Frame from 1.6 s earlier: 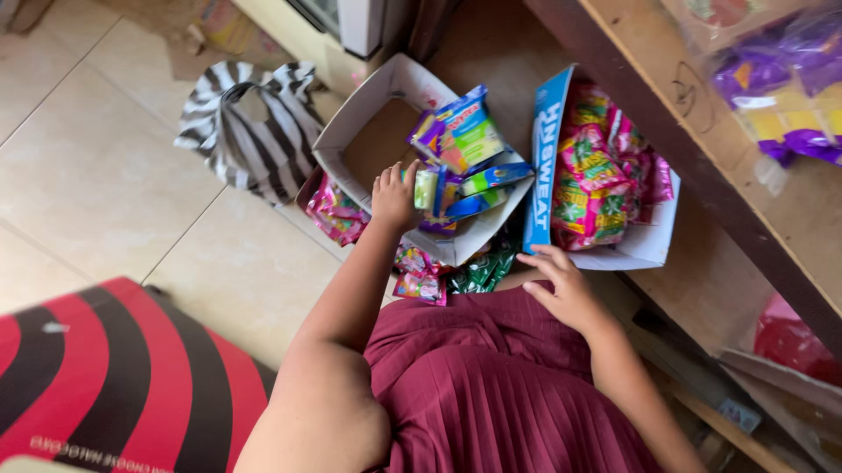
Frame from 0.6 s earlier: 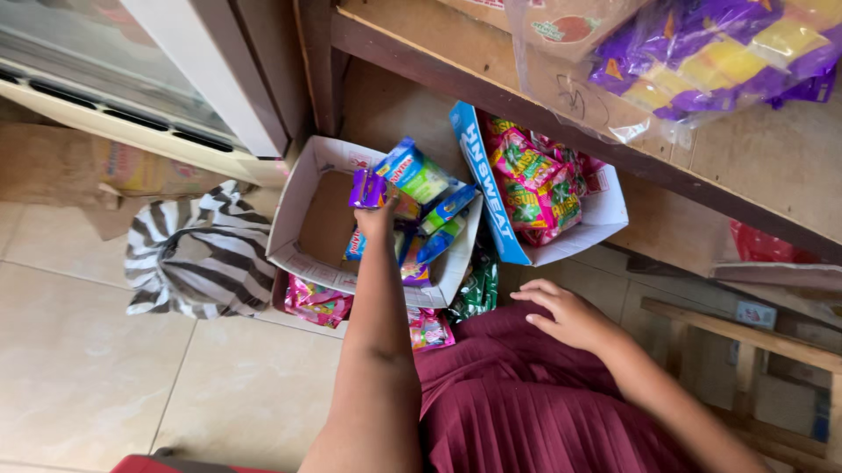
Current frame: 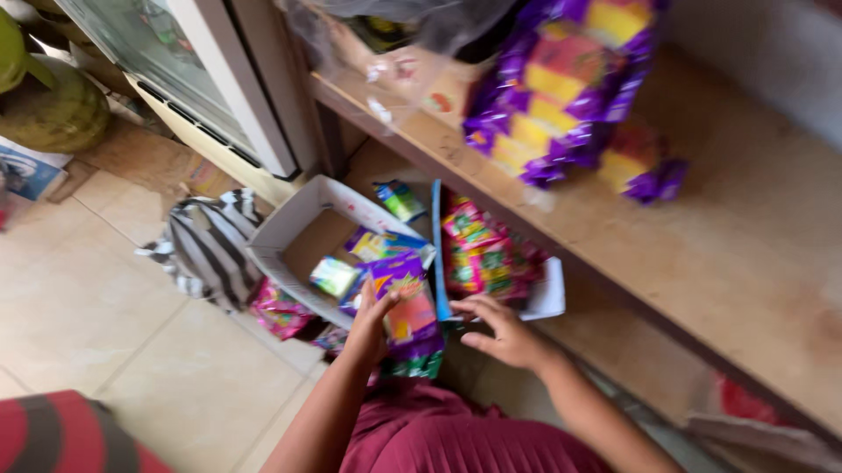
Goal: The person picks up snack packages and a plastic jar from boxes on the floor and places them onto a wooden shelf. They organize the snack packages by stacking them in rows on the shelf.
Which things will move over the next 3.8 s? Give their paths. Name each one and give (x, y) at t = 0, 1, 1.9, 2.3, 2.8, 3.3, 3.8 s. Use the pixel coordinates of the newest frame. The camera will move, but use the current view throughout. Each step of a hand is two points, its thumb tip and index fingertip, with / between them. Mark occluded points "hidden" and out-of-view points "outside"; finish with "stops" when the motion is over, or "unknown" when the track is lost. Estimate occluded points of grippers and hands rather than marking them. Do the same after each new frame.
purple and yellow packs (pair): (405, 305) (652, 308) (611, 293) (735, 252) (712, 133) (679, 132) (669, 138)
left hand: (395, 297)/(387, 270) (588, 316)/(590, 281) (561, 296)/(558, 265) (617, 259)/(621, 234) (611, 238)/(615, 203) (612, 238)/(619, 198) (609, 239)/(626, 189)
right hand: (465, 340)/(453, 307) (672, 360)/(696, 322) (589, 345)/(635, 308) (685, 301)/(751, 262) (676, 186)/(721, 136) (652, 182)/(686, 130) (659, 199)/(727, 141)

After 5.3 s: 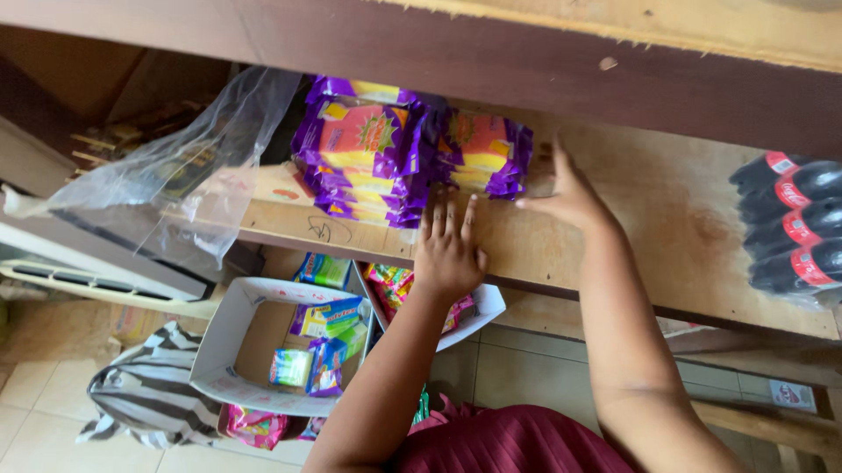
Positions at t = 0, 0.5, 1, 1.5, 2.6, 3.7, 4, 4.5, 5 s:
purple and yellow pack: (325, 367) (325, 367) (325, 367) (321, 360) (285, 416) (278, 405) (324, 383) (422, 367) (418, 334)
purple and yellow pack: (309, 321) (309, 321) (309, 321) (309, 321) (309, 321) (333, 326) (385, 360) (445, 372) (433, 336)
left hand: (479, 248)/(468, 192) (420, 363)/(421, 325) (311, 402)/(281, 382) (336, 384)/(332, 360) (289, 427)/(255, 418) (231, 434)/(247, 400) (288, 408)/(303, 374) (430, 404)/(424, 341) (445, 386)/(390, 317)
right hand: (519, 204)/(561, 125) (433, 298)/(426, 266) (428, 284)/(430, 268) (420, 285)/(426, 267) (352, 365)/(341, 354) (358, 314)/(361, 301) (391, 319)/(387, 311) (444, 330)/(437, 327) (461, 377)/(448, 326)

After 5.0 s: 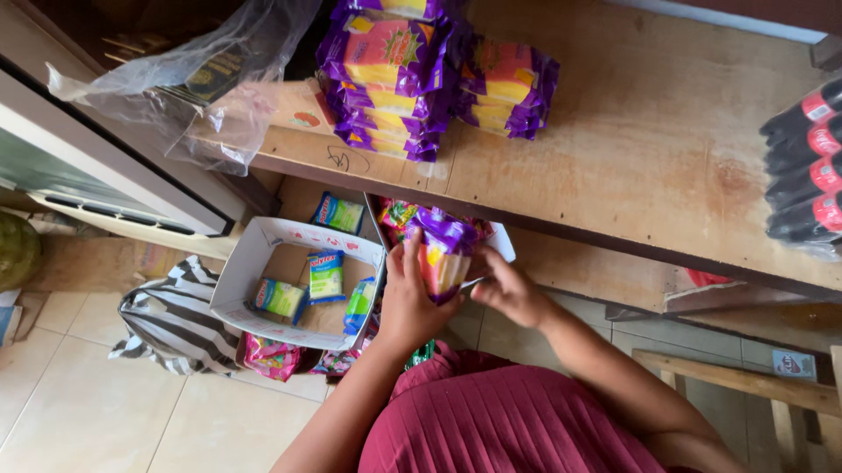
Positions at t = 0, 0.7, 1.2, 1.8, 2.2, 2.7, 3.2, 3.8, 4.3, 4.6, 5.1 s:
purple and yellow pack: (435, 256) (448, 241) (518, 195) (511, 72) (498, 83) (499, 88) stops
purple and yellow pack: (451, 256) (470, 253) (548, 205) (528, 47) (504, 55) (507, 58) (504, 38) (504, 38) (504, 38) (504, 38) hidden
left hand: (460, 300)/(411, 231) (462, 256)/(438, 225) (492, 215)/(484, 189) (492, 189)/(494, 148) (491, 191)/(496, 151) (491, 190)/(498, 150) (491, 189)/(498, 151) (493, 187)/(495, 146) (491, 185)/(492, 143) (474, 212)/(478, 176) (359, 309)/(330, 287)
right hand: (476, 291)/(465, 248) (490, 269)/(514, 206) (534, 244)/(566, 191) (544, 88)/(556, 20) (520, 89)/(527, 52) (538, 80)/(544, 48) (545, 83)/(581, 13) (521, 146)/(549, 105) (520, 149)/(553, 105) (488, 194)/(514, 148) (476, 214)/(471, 196)

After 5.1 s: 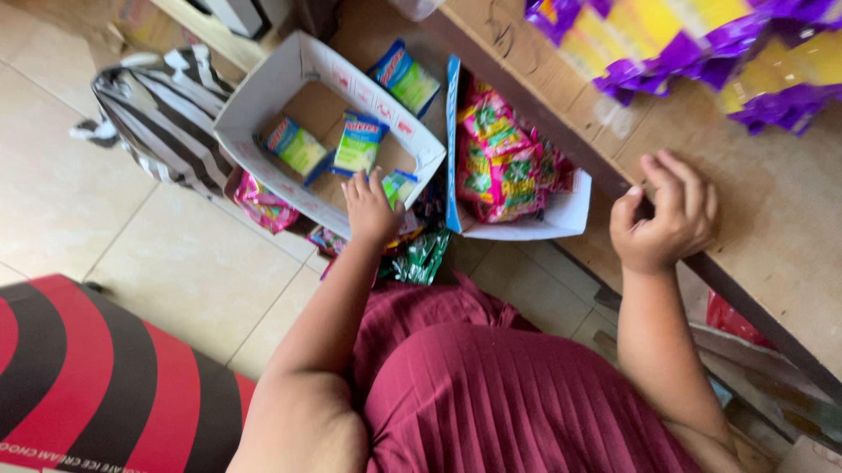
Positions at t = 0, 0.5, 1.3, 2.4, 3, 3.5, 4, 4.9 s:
blue-green Polytex sponge pack: (405, 79) (405, 79) (405, 60) (352, 140) (317, 221) (300, 237) (291, 239) (298, 216)
blue-green Polytex sponge pack: (397, 189) (399, 190) (339, 241) (311, 210) (320, 232) (305, 249) (297, 251) hidden
blue-green Polytex sponge pack: (358, 145) (358, 145) (358, 145) hidden (375, 129) (379, 128) (378, 128) (316, 207)
left hand: (401, 203)/(378, 166) (405, 205)/(379, 176) (324, 249)/(336, 221) (303, 224)/(292, 203) (312, 235)/(296, 220) (292, 251)/(278, 239) (283, 253)/(266, 246) (286, 233)/(265, 208)
right hand: (640, 184)/(647, 159) (641, 185)/(651, 164) (416, 90)/(413, 53) (367, 154)/(373, 127) (368, 150)/(379, 134) (365, 151)/(378, 112) (379, 146)/(395, 120) (342, 218)/(318, 172)

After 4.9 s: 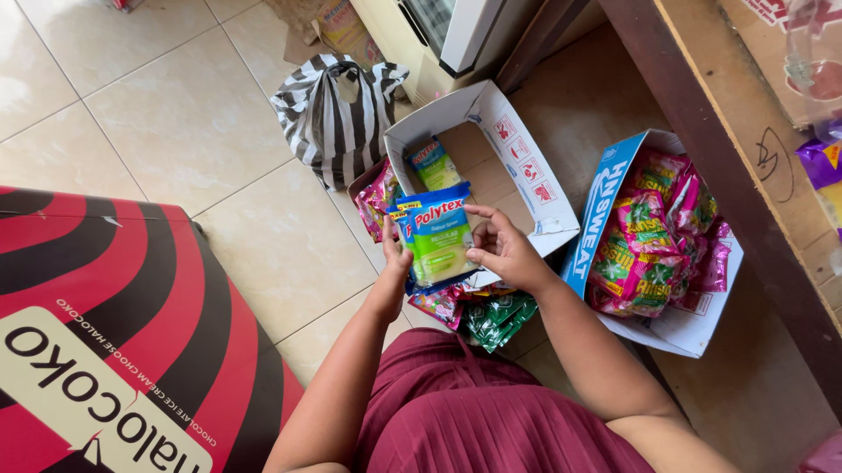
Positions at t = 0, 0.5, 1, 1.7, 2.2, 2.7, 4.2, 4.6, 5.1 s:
blue-green Polytex sponge pack: (438, 236) (384, 266) (362, 282) (431, 260) (587, 272) (836, 365) outside outside outside
blue-green Polytex sponge pack: (435, 167) (438, 177) (440, 176) (505, 243) (639, 281) outside outside outside outside
left hand: (410, 250)/(385, 217) (383, 284)/(344, 252) (362, 299)/(325, 267) (438, 280)/(382, 234) (581, 299)/(521, 222) (794, 425)/(727, 277) (834, 406)/outside outside (791, 363)/outside
right hand: (467, 258)/(464, 209) (445, 210)/(452, 190) (436, 210)/(444, 183) (502, 288)/(524, 253) (636, 348)/(683, 307) (759, 453)/outside outside outside outside

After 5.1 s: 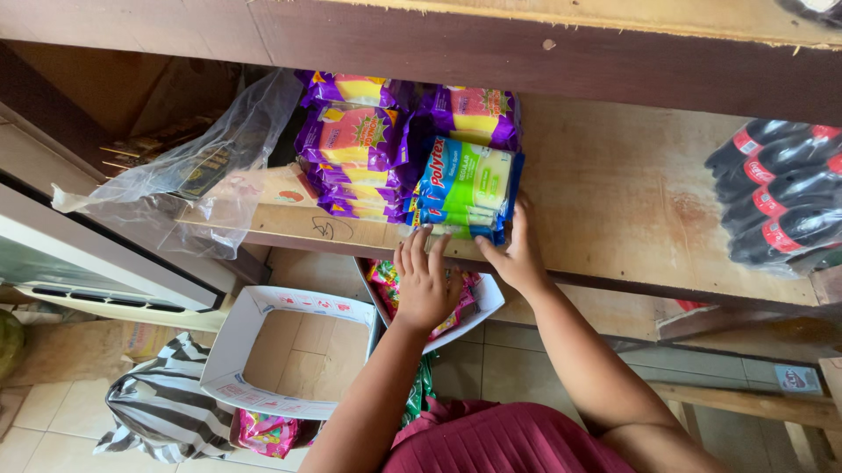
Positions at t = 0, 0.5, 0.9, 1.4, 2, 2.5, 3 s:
white cardboard box: (291, 352) (291, 352) (291, 352) (291, 352) (291, 352) (276, 342) (292, 345)
blue and white box of pink sachets: (428, 300) (428, 300) (428, 300) (428, 300) (428, 300) (414, 264) (417, 282)
left hand: (458, 268)/(443, 232) (450, 268)/(447, 234) (453, 270)/(450, 232) (424, 316)/(424, 285) (316, 441)/(278, 417) (315, 418)/(262, 418) (322, 410)/(296, 406)
right hand: (478, 237)/(505, 191) (483, 246)/(508, 192) (478, 246)/(497, 198) (492, 252)/(535, 205) (425, 379)/(406, 350) (427, 354)/(424, 339) (419, 354)/(422, 346)

